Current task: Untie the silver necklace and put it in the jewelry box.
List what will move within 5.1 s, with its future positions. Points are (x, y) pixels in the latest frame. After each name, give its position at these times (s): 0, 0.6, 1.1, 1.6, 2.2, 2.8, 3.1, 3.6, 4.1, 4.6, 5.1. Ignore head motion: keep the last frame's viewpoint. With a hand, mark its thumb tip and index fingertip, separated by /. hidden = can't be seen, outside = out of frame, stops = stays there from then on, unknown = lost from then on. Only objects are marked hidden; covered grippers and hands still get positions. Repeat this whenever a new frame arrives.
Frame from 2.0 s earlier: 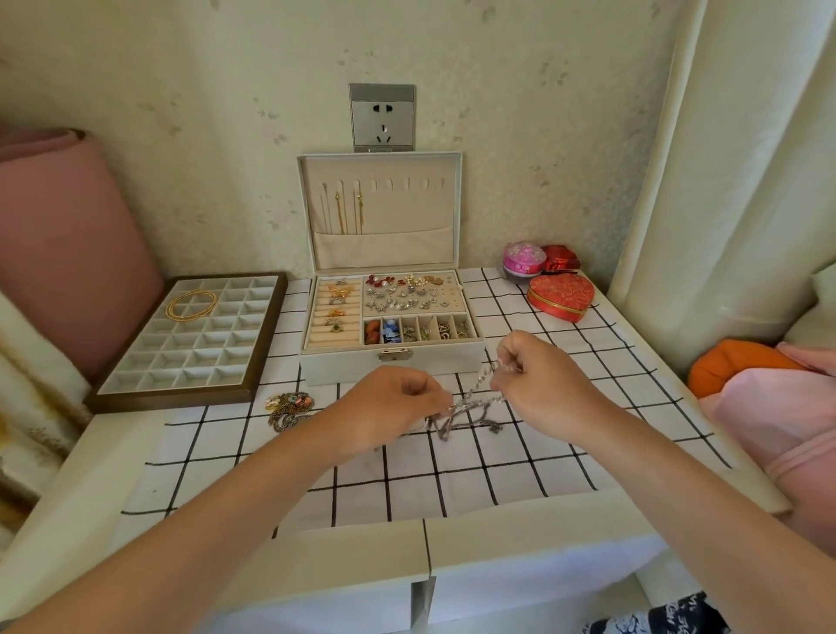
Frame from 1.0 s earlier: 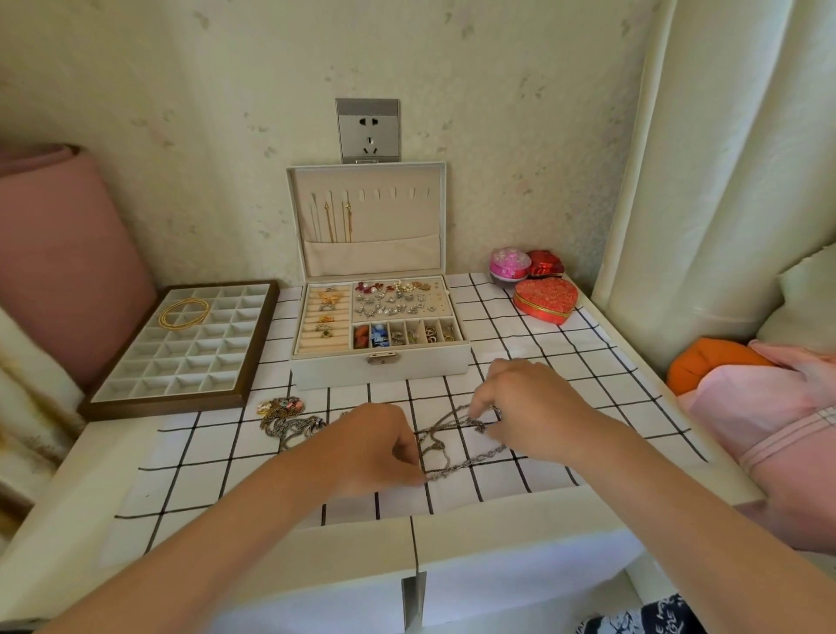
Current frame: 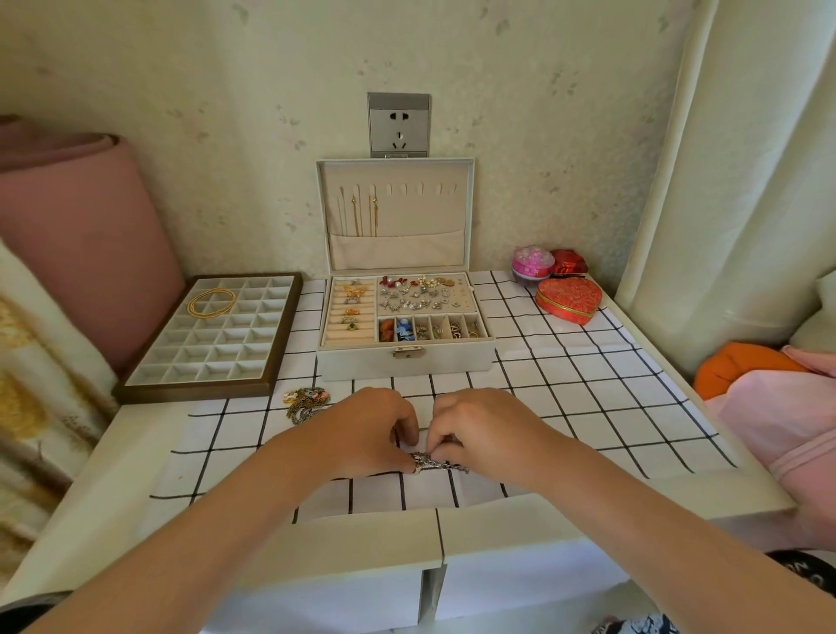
tangled silver chain necklace: (431, 463) (423, 450) (456, 426) (443, 428) (405, 415) (416, 426) (413, 429) (399, 403) (391, 449) (394, 449) (404, 427)
left hand: (419, 463)/(420, 441) (421, 450)/(422, 444) (413, 410)/(420, 393) (391, 405)/(406, 414) (358, 419)/(356, 420) (389, 411)/(399, 405) (405, 421)/(407, 419) (382, 379)/(390, 389) (373, 430)/(369, 426) (375, 434)/(376, 438) (386, 418)/(388, 406)
right hand: (430, 453)/(424, 453) (425, 442)/(419, 444) (438, 378)/(435, 394) (463, 311)/(495, 329) (494, 378)/(546, 391) (468, 393)/(462, 386) (425, 424)/(425, 423) (445, 366)/(438, 381) (452, 464)/(456, 466) (411, 427)/(413, 428) (415, 431)/(408, 415)

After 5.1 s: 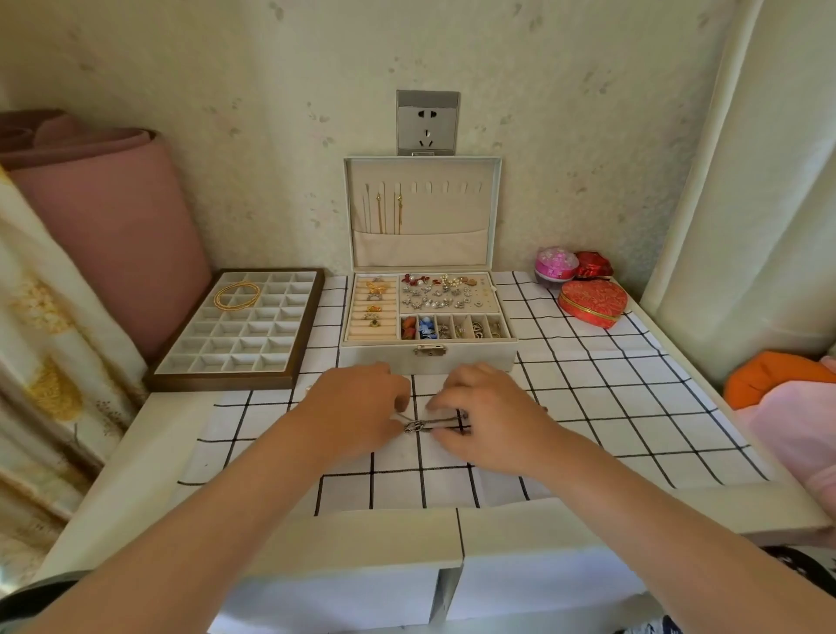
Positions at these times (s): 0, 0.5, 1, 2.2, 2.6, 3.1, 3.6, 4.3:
tangled silver chain necklace: (425, 425) (433, 399) (414, 393) (417, 394) (450, 409) (435, 413) (433, 416) (426, 414)
left hand: (407, 415)/(409, 403) (428, 385)/(436, 388) (411, 359)/(426, 380) (435, 324)/(440, 352) (463, 377)/(464, 398) (430, 385)/(420, 403) (442, 359)/(416, 391) (432, 391)/(431, 413)
right hand: (436, 429)/(429, 413) (446, 375)/(444, 387) (447, 366)/(442, 378) (477, 398)/(472, 372) (474, 406)/(467, 364) (462, 402)/(450, 355) (463, 363)/(464, 372) (492, 334)/(457, 332)

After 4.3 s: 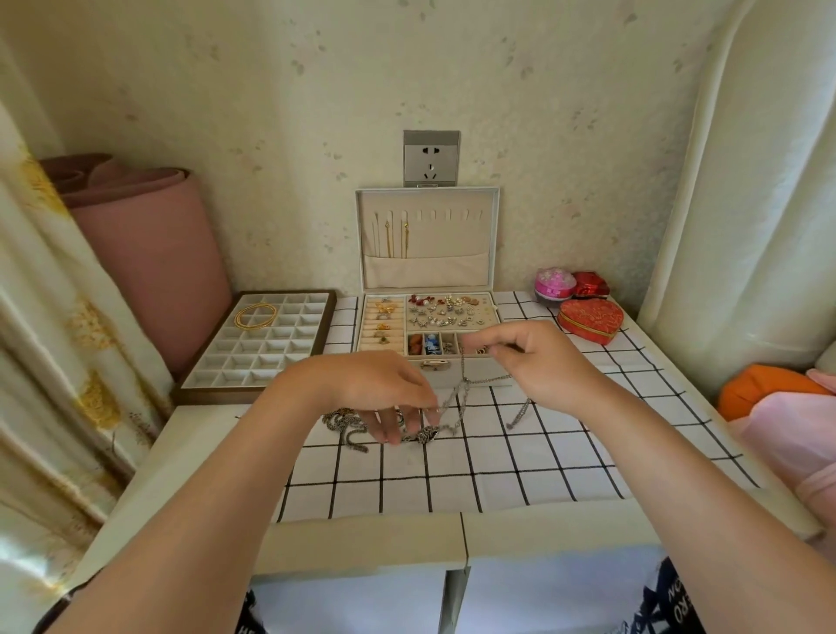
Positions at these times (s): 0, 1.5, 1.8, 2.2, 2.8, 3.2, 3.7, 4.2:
tangled silver chain necklace: (431, 424) (440, 429) (434, 414) (432, 422) (445, 427) (448, 430) (464, 428) (446, 416)
left hand: (437, 401)/(436, 422) (432, 356)/(436, 367) (418, 320)/(424, 327) (406, 332)/(395, 348) (395, 358)/(398, 375) (406, 386)/(415, 390) (479, 398)/(495, 399) (455, 364)/(449, 396)
right hand: (491, 349)/(459, 347) (510, 389)/(491, 376) (526, 403)/(505, 408) (532, 406)/(533, 406) (521, 425)/(547, 415) (500, 399)/(534, 397) (493, 391)/(523, 388) (492, 360)/(492, 392)

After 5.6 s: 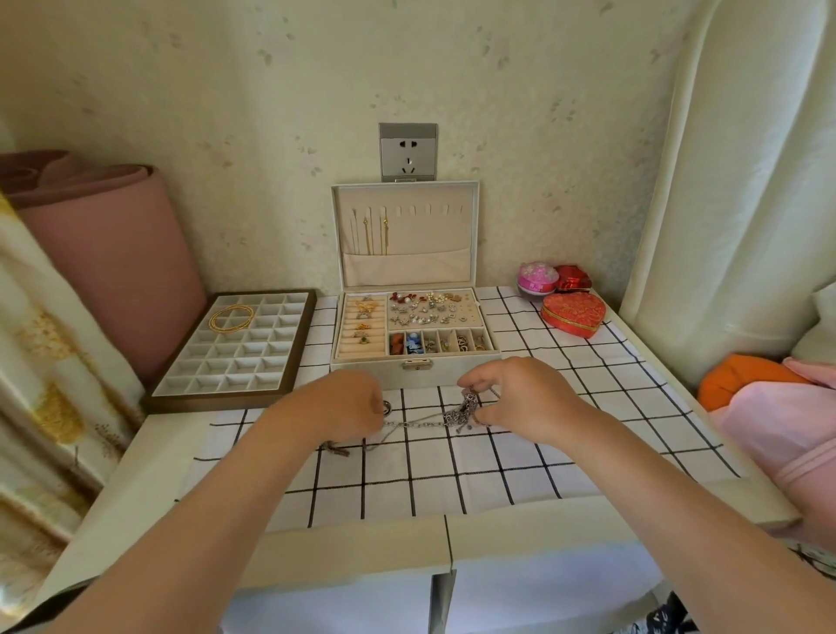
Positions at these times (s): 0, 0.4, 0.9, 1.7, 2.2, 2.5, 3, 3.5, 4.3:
tangled silver chain necklace: (444, 417) (447, 416) (442, 420) (442, 405) (433, 404) (399, 408) (399, 404) (415, 424) (422, 420)
left hand: (381, 415)/(377, 424) (463, 396)/(456, 375) (446, 390)/(451, 394) (443, 365)/(450, 385) (426, 349)/(428, 366) (407, 363)/(404, 374) (380, 349)/(367, 371) (398, 391)/(382, 415) (420, 422)/(424, 422)
right hand: (471, 417)/(458, 379) (452, 424)/(457, 379) (452, 426)/(458, 391) (441, 430)/(436, 389) (466, 415)/(429, 408) (463, 419)/(451, 394) (495, 450)/(484, 389) (504, 440)/(488, 419) (421, 420)/(415, 413)

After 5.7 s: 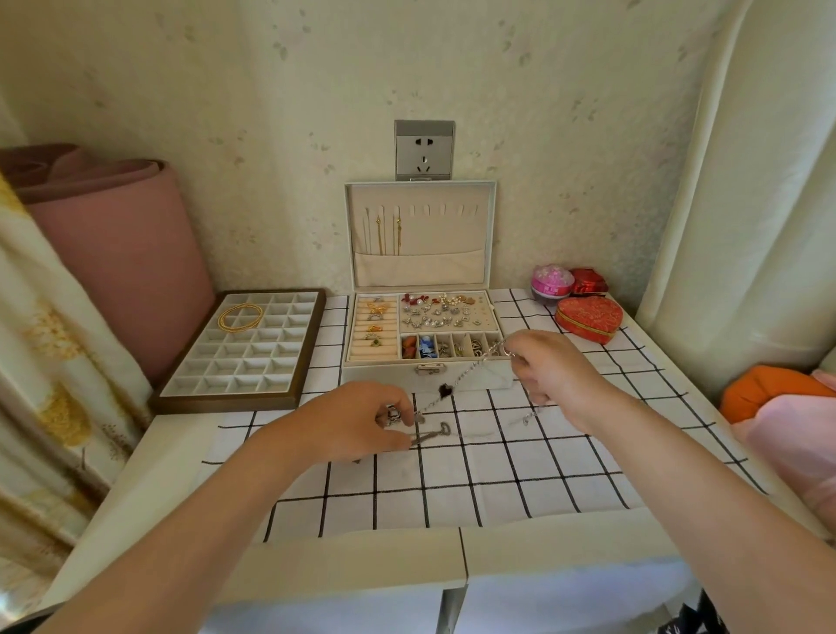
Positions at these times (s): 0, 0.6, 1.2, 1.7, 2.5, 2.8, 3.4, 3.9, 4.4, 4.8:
tangled silver chain necklace: (438, 409) (440, 413) (439, 417) (395, 422) (440, 412) (544, 433) (512, 438) (498, 440) (517, 446) (509, 433)
left hand: (416, 439)/(418, 425) (404, 434)/(415, 427) (434, 423)/(427, 424) (415, 356)/(422, 381) (451, 369)/(433, 392) (530, 439)/(542, 445) (479, 438)/(483, 437) (451, 455)/(448, 451) (504, 430)/(509, 430) (495, 367)/(503, 382)
right hand: (511, 347)/(518, 364) (503, 358)/(501, 364) (454, 420)/(454, 425) (445, 405)/(425, 389) (500, 378)/(536, 403) (546, 369)/(571, 415) (521, 450)/(555, 460) (588, 470)/(585, 461) (539, 451)/(540, 452) (553, 397)/(552, 410)

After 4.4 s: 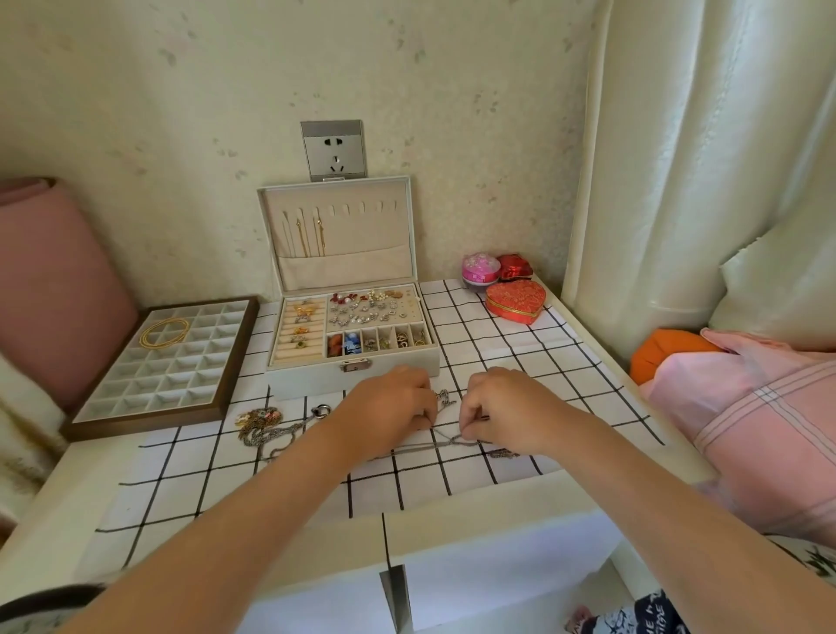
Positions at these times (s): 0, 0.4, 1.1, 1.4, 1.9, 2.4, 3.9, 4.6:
tangled silver chain necklace: (441, 429) (431, 417) (404, 419) (391, 418) (440, 419) (439, 417) (411, 409) (418, 428)
left hand: (429, 416)/(434, 415) (413, 356)/(423, 369) (378, 387)/(375, 396) (339, 384)/(326, 408) (436, 415)/(445, 406) (411, 412)/(413, 417) (387, 393)/(383, 403) (412, 421)/(411, 426)
right hand: (461, 431)/(462, 432) (471, 378)/(470, 391) (471, 357)/(465, 365) (467, 354)/(458, 362) (458, 382)/(455, 380) (472, 420)/(471, 424) (457, 354)/(472, 377) (434, 381)/(439, 404)

